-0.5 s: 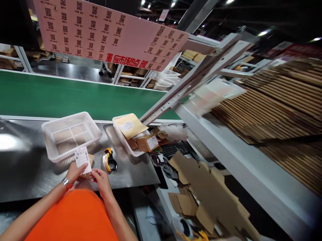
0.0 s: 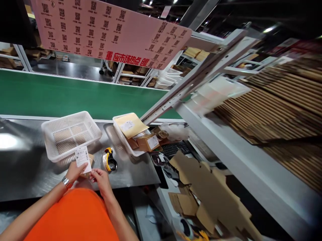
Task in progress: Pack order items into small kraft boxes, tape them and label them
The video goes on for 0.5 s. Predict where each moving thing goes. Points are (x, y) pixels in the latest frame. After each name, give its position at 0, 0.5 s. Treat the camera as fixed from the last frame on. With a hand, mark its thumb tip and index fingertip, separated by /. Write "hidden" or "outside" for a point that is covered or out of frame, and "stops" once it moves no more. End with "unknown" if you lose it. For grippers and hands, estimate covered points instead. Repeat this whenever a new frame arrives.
left hand: (88, 163)/(86, 167) (87, 167)/(85, 158)

